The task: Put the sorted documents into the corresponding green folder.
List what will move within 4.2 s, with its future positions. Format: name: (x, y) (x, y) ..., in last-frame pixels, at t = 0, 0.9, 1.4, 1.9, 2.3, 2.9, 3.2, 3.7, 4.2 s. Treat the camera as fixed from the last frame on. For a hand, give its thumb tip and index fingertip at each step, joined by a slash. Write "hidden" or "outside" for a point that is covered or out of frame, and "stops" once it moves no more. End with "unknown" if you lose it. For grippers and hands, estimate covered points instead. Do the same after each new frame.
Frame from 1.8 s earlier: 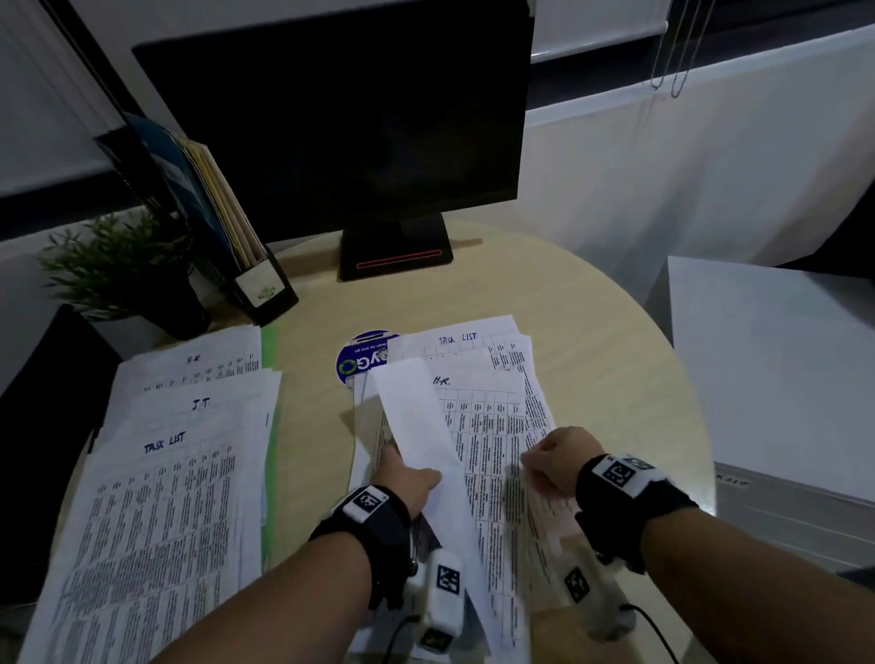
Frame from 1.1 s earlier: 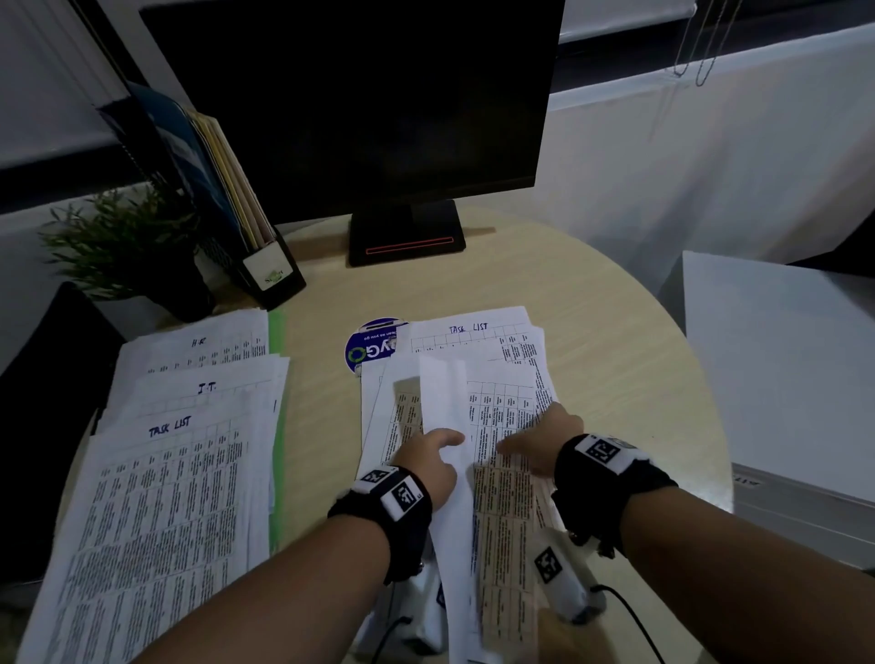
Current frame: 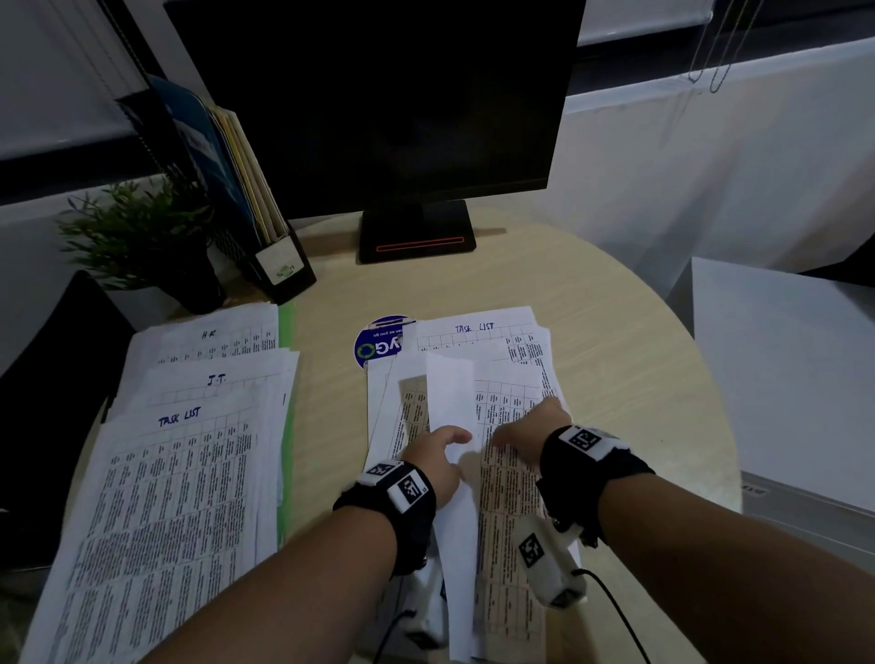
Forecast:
stack of printed sheets marked H.R.: (462, 490) (464, 489) (462, 487) (460, 489) (444, 480) (461, 484) (461, 488) (440, 486) (453, 485)
left hand: (452, 460)/(468, 431) (457, 459)/(464, 429) (463, 424)/(464, 432) (455, 407)/(434, 440) (406, 408)/(426, 377) (481, 413)/(464, 439) (477, 415)/(446, 436) (426, 411)/(442, 400) (442, 424)/(429, 410)
right hand: (484, 443)/(527, 429) (508, 436)/(534, 387) (465, 470)/(463, 435) (462, 445)/(480, 439) (499, 426)/(497, 434) (480, 418)/(471, 432) (468, 426)/(473, 426) (466, 409)/(475, 415) (507, 428)/(551, 405)

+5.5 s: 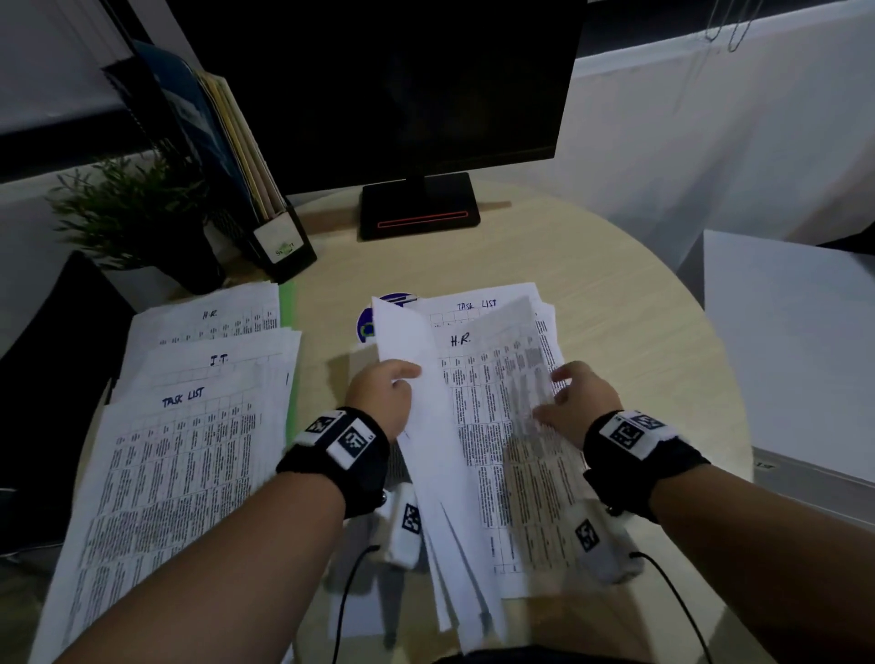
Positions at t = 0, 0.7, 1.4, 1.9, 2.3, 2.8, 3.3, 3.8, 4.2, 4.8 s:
stack of printed sheets marked H.R.: (451, 455) (438, 460) (437, 460) (438, 460) (438, 460) (438, 462) (436, 455) (442, 449) (444, 448) (437, 442)
left hand: (395, 380)/(419, 370) (385, 427)/(405, 384) (385, 429)/(405, 384) (388, 430)/(406, 385) (386, 431)/(404, 387) (386, 431)/(404, 386) (386, 427)/(406, 384) (389, 425)/(410, 384) (394, 421)/(411, 382) (428, 354)/(439, 381)
right hand: (534, 407)/(551, 383) (493, 424)/(530, 398) (487, 460)/(520, 423) (495, 468)/(511, 417) (489, 483)/(516, 425) (480, 461)/(509, 399) (471, 423)/(501, 385) (490, 389)/(507, 318) (491, 377)/(514, 325) (435, 405)/(442, 392)

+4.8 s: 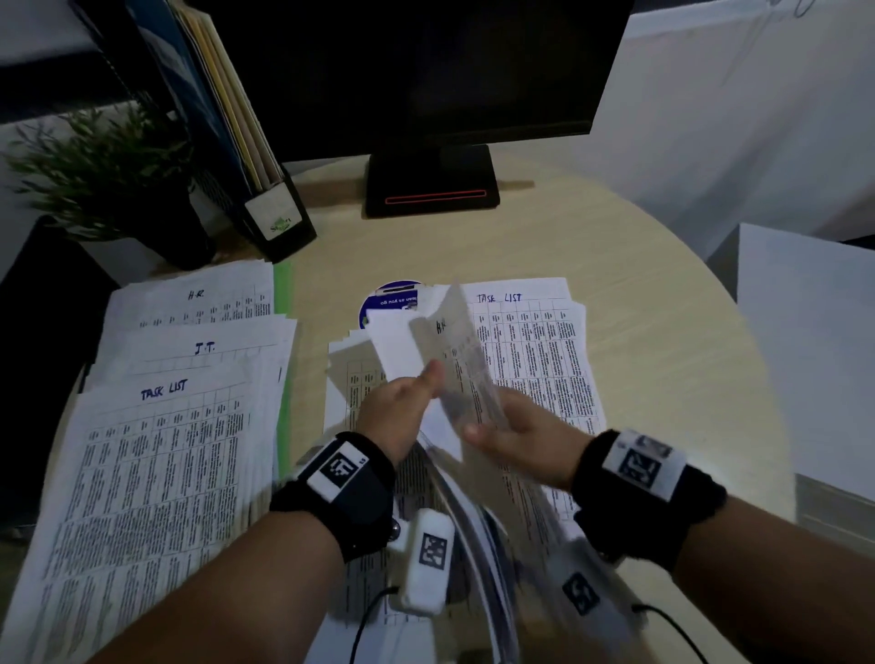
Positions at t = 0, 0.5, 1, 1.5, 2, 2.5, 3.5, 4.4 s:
stack of printed sheets marked H.R.: (446, 463) (451, 457) (445, 460) (471, 453) (493, 438) (495, 310) (232, 139) (276, 167)
left hand: (439, 361)/(450, 390) (435, 372)/(421, 391) (418, 392)/(421, 364) (498, 393)/(400, 322) (418, 406)/(355, 392) (413, 347)/(390, 321) (158, 316)/(143, 286) (199, 385)/(200, 342)
right hand: (448, 427)/(453, 402) (501, 402)/(525, 384) (559, 465)/(585, 442) (484, 465)/(509, 400) (600, 447)/(588, 439) (587, 350)/(597, 305) (337, 184)/(327, 169) (347, 233)/(337, 208)

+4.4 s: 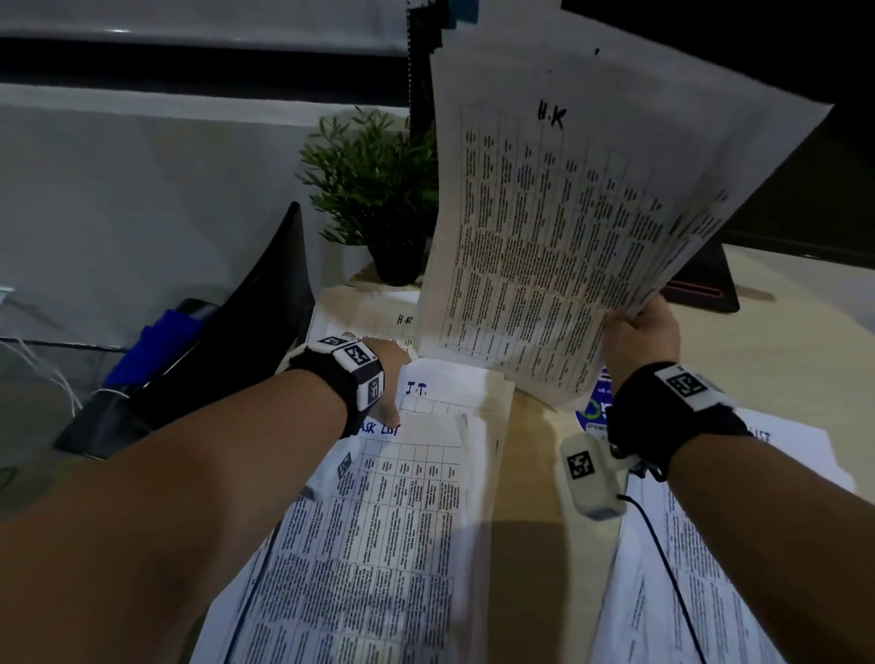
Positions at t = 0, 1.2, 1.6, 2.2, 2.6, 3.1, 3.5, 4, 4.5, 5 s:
stack of printed sheets marked H.R.: (563, 226) (543, 272) (543, 290) (507, 307) (527, 319) (429, 354) (427, 345) (405, 340) stops
stack of printed sheets marked I.T.: (427, 392) (421, 392) (425, 390) (423, 395) (426, 418) (425, 413) (424, 398) (419, 385) stops
left hand: (402, 422)/(400, 370) (408, 430)/(388, 391) (401, 424)/(399, 374) (398, 415)/(407, 382) (388, 416)/(367, 410) (389, 415)/(376, 398) (400, 406)/(392, 392) (556, 462)/(536, 400) (684, 601)/(650, 587) (814, 596)/(765, 593)
right hand: (622, 318)/(612, 286) (636, 333)/(631, 310) (615, 349)/(610, 329) (588, 347)/(582, 336) (586, 394)/(585, 376) (493, 441)/(498, 437) (517, 452)/(511, 460) (758, 569)/(859, 568) (782, 638)/outside outside

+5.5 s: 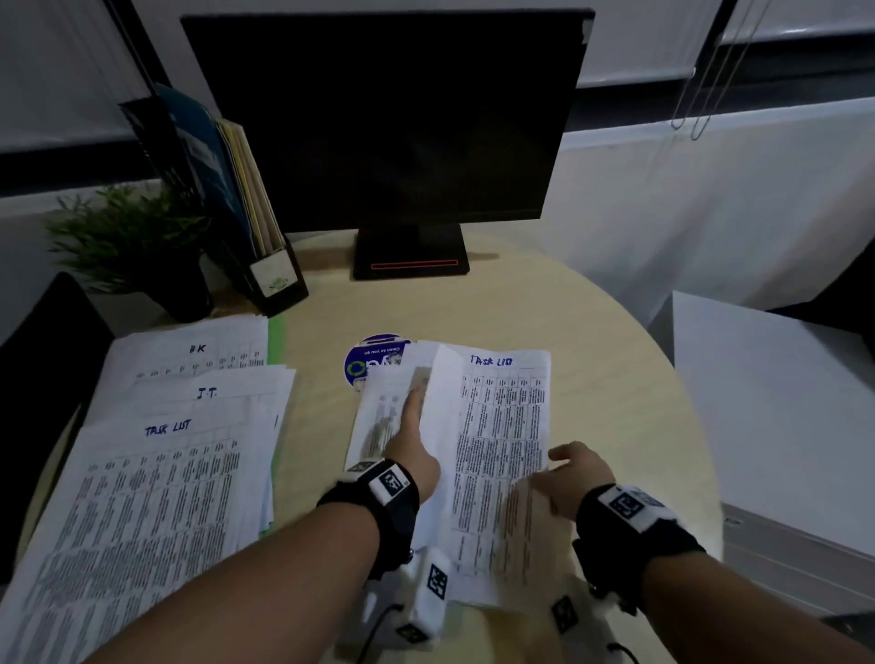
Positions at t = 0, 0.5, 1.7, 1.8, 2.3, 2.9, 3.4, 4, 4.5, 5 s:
stack of printed sheets marked Task List: (458, 468) (460, 461) (440, 450) (445, 449) (466, 447) (454, 442) (445, 438) (456, 440) (445, 446) (450, 428)
left hand: (421, 457)/(426, 387) (446, 469)/(460, 436) (418, 416)/(443, 390) (437, 418)/(454, 415) (513, 450)/(476, 460) (464, 429)/(436, 439) (394, 405)/(420, 381) (430, 432)/(439, 371) (464, 423)/(467, 423) (479, 424)/(466, 414)
right hand: (526, 478)/(550, 456) (508, 462)/(536, 446) (515, 440)/(492, 461) (507, 446)/(488, 467) (491, 477)/(483, 476) (497, 463)/(503, 431) (498, 471)/(519, 480) (502, 464)/(512, 440) (475, 459)/(486, 461) (475, 459)/(488, 464)

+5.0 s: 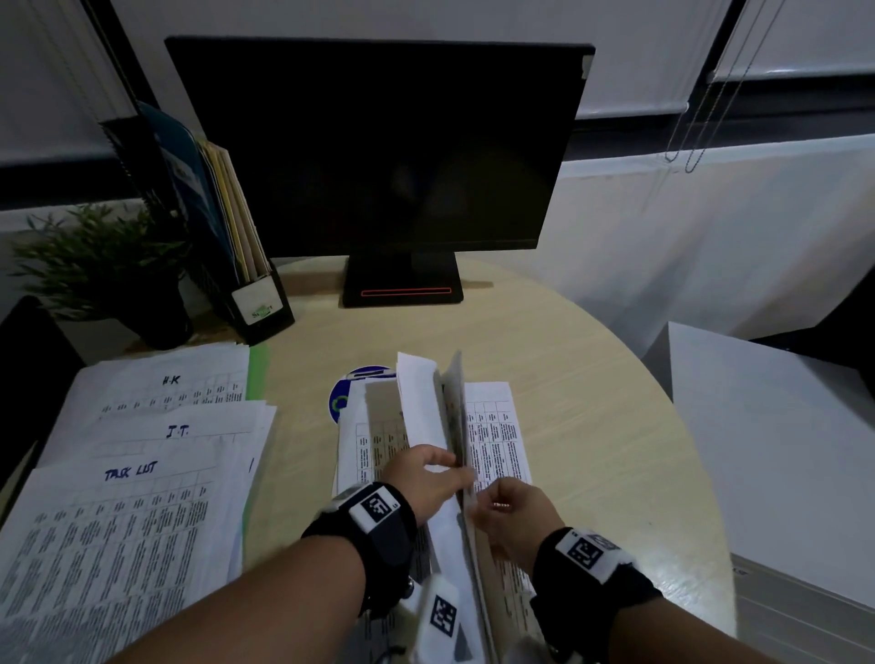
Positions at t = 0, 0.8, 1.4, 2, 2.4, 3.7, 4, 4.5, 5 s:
stack of printed sheets marked Task List: (440, 509) (444, 509) (458, 522) (461, 532) (461, 541) (426, 550) (431, 568) (432, 573) (411, 575)
left hand: (472, 472)/(458, 460) (448, 493)/(460, 455) (411, 514)/(433, 477) (429, 506)/(430, 496) (421, 456)/(427, 501) (416, 465)/(380, 422) (406, 504)/(397, 413) (400, 526)/(421, 484) (423, 527)/(443, 513)
right hand: (467, 510)/(481, 518) (491, 508)/(508, 527) (543, 506)/(540, 490) (526, 541)/(556, 540) (473, 529)/(485, 537) (449, 533)/(459, 538) (499, 560)/(531, 537) (505, 565)/(537, 548) (460, 541)/(471, 563)

